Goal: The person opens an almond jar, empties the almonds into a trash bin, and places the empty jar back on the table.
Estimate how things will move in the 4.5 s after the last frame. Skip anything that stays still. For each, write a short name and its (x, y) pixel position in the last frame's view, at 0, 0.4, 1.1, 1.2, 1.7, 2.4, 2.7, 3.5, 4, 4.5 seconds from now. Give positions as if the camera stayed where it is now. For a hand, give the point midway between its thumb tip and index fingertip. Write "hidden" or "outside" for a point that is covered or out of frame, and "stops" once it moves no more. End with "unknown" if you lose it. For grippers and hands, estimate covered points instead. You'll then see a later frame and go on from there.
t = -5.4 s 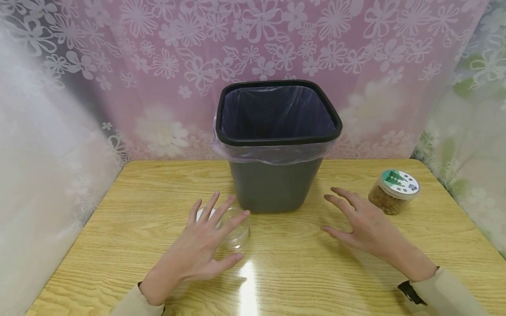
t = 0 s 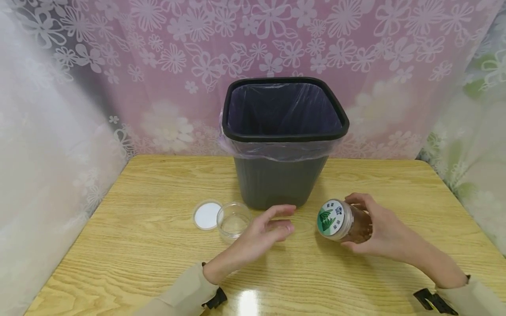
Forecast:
clear jar of almonds: (350, 223) (333, 231) (321, 239) (320, 239) (314, 240) (315, 238) stops
jar lid with green and white label: (332, 219) (314, 227) (298, 239) (297, 240) (290, 238) (292, 236) stops
left hand: (300, 216) (309, 233) (310, 250) (309, 250) (304, 242) (307, 239) (308, 238) (309, 231) (308, 228) (305, 236)
right hand: (348, 221) (333, 231) (316, 239) (315, 239) (313, 239) (314, 238) (314, 237) (315, 237) (317, 238) (319, 237)

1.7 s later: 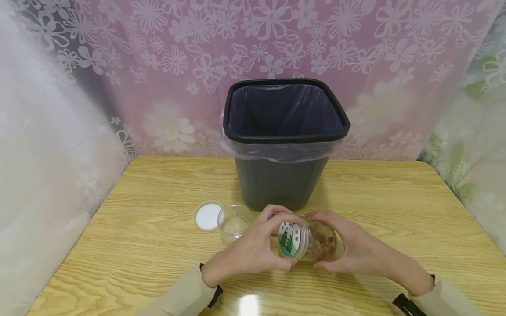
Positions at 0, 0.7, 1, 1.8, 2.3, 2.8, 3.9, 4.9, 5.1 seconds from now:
left hand: (305, 243) (308, 240) (309, 239) (310, 232) (308, 229) (306, 237) (307, 238) (308, 232) (307, 232)

